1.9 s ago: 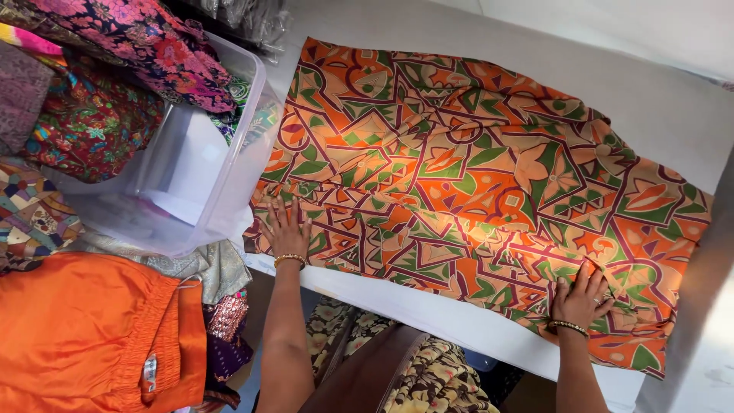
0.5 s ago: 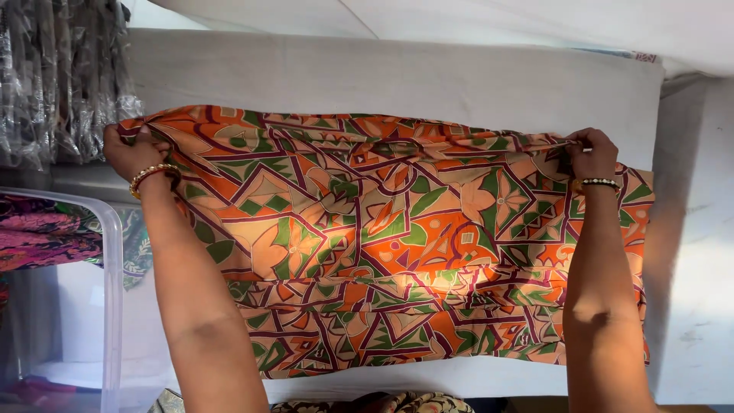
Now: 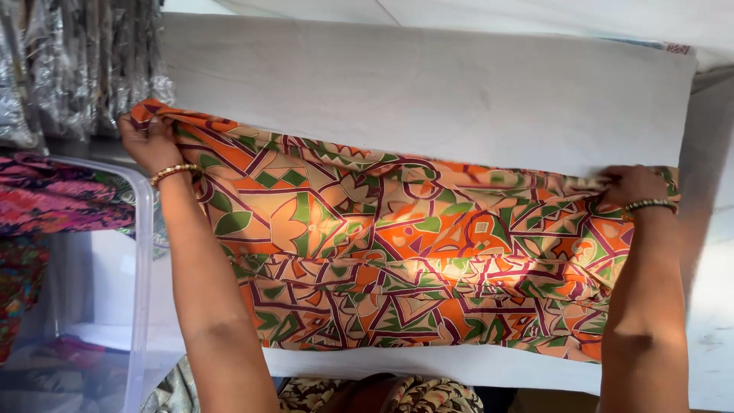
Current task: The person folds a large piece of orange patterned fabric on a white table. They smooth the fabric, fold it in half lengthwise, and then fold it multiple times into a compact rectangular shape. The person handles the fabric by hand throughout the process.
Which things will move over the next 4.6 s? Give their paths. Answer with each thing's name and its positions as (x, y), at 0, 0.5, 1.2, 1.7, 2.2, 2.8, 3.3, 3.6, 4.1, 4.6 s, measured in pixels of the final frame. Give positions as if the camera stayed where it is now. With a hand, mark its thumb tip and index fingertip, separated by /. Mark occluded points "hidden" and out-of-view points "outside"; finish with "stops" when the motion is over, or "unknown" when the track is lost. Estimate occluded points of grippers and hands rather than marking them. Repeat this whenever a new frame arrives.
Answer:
orange patterned fabric: (413, 247) (423, 245) (409, 237) (403, 257) (414, 229) (431, 241) (438, 242) (433, 242) (444, 250) (436, 251)
left hand: (156, 115)/(145, 111) (214, 159)/(208, 146) (156, 177)/(137, 177) (169, 131)/(177, 123) (151, 142)/(140, 132) (188, 200)/(197, 196) (152, 199)/(162, 187) (150, 205)/(160, 190) (153, 206)/(167, 193) (158, 206)/(172, 193)
right hand: (604, 188)/(601, 173) (620, 225)/(623, 204) (637, 221)/(651, 226) (647, 201)/(634, 190) (674, 205)/(677, 201) (599, 222)/(602, 209) (524, 137)/(525, 126) (571, 186)/(576, 185) (574, 186)/(578, 165) (663, 201)/(676, 194)

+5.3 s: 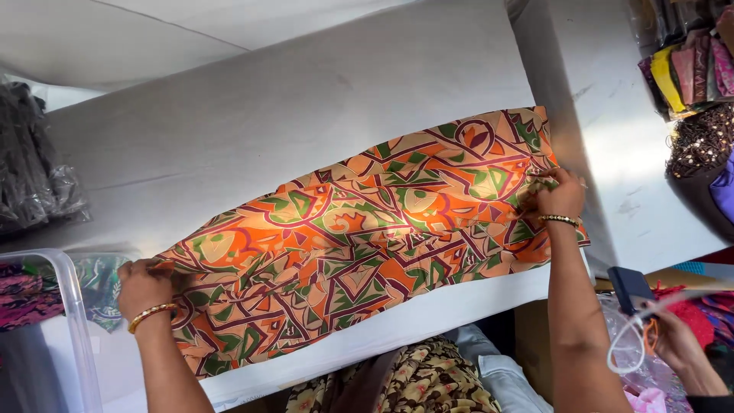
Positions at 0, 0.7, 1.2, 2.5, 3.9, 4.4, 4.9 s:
orange patterned fabric: (373, 235) (369, 227) (373, 215) (368, 225) (373, 227) (367, 231) (363, 226)
left hand: (158, 272)/(151, 264) (216, 228)/(218, 223) (217, 190)/(207, 172) (240, 246)/(239, 239) (266, 263)/(258, 265) (126, 231)/(131, 234) (96, 200)/(88, 197)
right hand: (542, 187)/(543, 176) (514, 126)/(505, 116) (513, 107)/(514, 87) (497, 205)/(504, 186) (356, 207)/(341, 216) (452, 155)/(442, 157) (514, 129)/(501, 122)

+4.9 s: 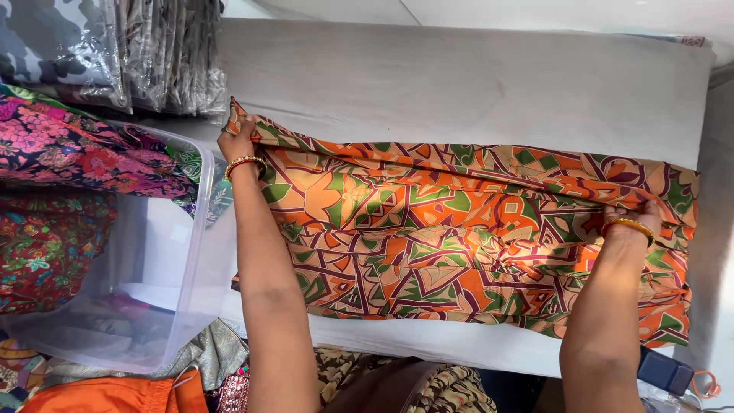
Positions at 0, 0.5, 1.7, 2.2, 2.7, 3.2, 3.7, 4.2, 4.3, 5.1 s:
orange patterned fabric: (464, 233) (461, 224) (456, 237) (460, 238) (465, 242) (464, 243) (455, 239) (458, 224) (463, 215) (468, 208)
left hand: (250, 116)/(243, 110) (248, 120)/(245, 118) (261, 229)/(257, 213) (255, 261)/(251, 251) (283, 200)/(268, 190) (313, 208)/(308, 190) (295, 202)/(294, 190) (293, 170)/(285, 161) (295, 159)/(287, 149) (372, 228)/(371, 197)
right hand: (653, 198)/(640, 186) (634, 205)/(665, 214) (662, 275)/(692, 270) (660, 299)/(675, 292) (650, 214)/(668, 214) (624, 207)/(623, 191) (657, 214)/(650, 205) (691, 176)/(680, 175) (701, 164)/(689, 167) (626, 248)/(626, 241)

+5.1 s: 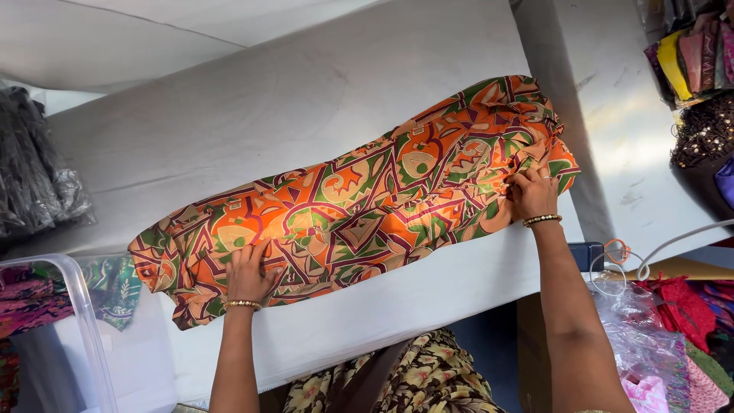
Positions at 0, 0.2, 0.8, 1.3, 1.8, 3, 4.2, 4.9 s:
orange patterned fabric: (361, 212) (364, 213) (364, 211) (353, 212) (358, 212) (360, 209) (360, 213) (361, 197)
left hand: (279, 271)/(266, 242) (269, 262)/(265, 254) (225, 294)/(222, 270) (176, 311)/(172, 296) (150, 284)/(149, 274) (242, 287)/(214, 267) (203, 272)/(164, 298) (444, 199)/(455, 171)
right hand: (510, 188)/(507, 182) (516, 192)/(509, 186) (528, 180)/(520, 164) (548, 170)/(550, 157) (558, 131)/(565, 128) (471, 192)/(477, 161) (519, 161)/(541, 133) (541, 122)/(581, 104)

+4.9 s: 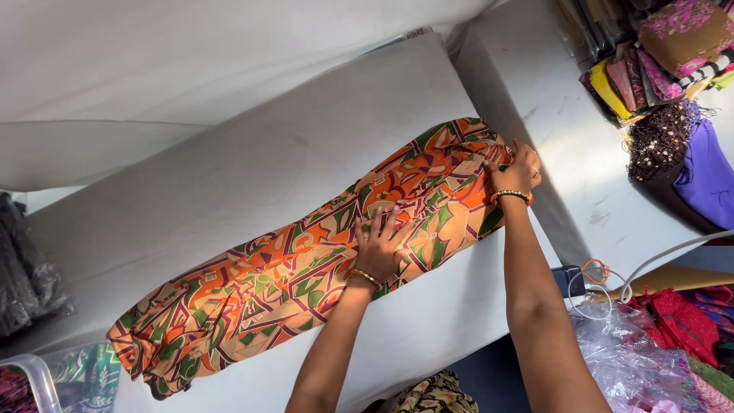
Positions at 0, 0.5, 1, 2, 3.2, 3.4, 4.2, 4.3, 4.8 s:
orange patterned fabric: (327, 258) (324, 252) (328, 248) (302, 259) (287, 260) (278, 276) (256, 285) (254, 286) (333, 246)
left hand: (406, 248)/(411, 221) (418, 241)/(419, 212) (416, 247)/(415, 216) (392, 225)/(384, 211) (399, 212)/(395, 197) (339, 211)/(351, 204) (312, 266)/(293, 246) (327, 267)/(311, 246) (351, 271)/(348, 253)
right hand: (484, 162)/(516, 142) (513, 157)/(505, 175) (497, 146)/(507, 133) (445, 203)/(440, 188) (438, 189)/(445, 171) (366, 261)/(367, 229) (357, 232)/(376, 202) (354, 235)/(368, 208) (448, 206)/(463, 185)

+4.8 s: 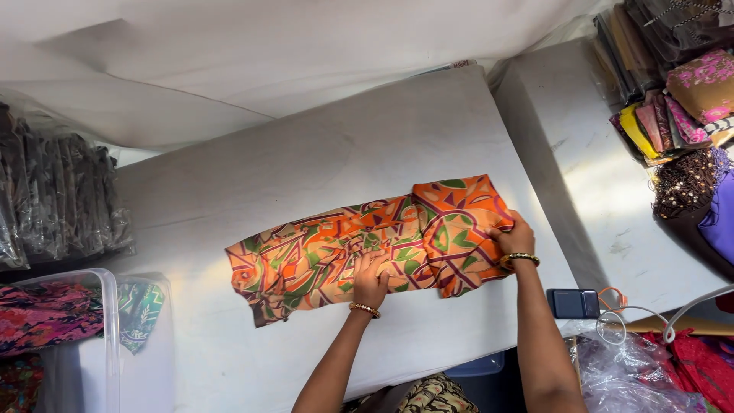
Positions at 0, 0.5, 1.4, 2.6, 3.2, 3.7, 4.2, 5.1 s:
orange patterned fabric: (373, 247) (384, 251) (385, 253) (381, 256) (379, 256) (374, 257) (372, 263) (380, 266)
left hand: (387, 272)/(387, 255) (320, 280)/(309, 258) (246, 257)/(243, 257) (271, 325)/(255, 316) (263, 299)/(258, 298) (246, 296)/(248, 295) (244, 312)/(231, 307) (357, 302)/(352, 283)
right hand: (485, 230)/(502, 213) (421, 250)/(439, 218) (422, 246)/(440, 219) (392, 298)/(392, 293) (393, 282)/(396, 269) (397, 272)/(401, 262) (406, 292)/(405, 288) outside

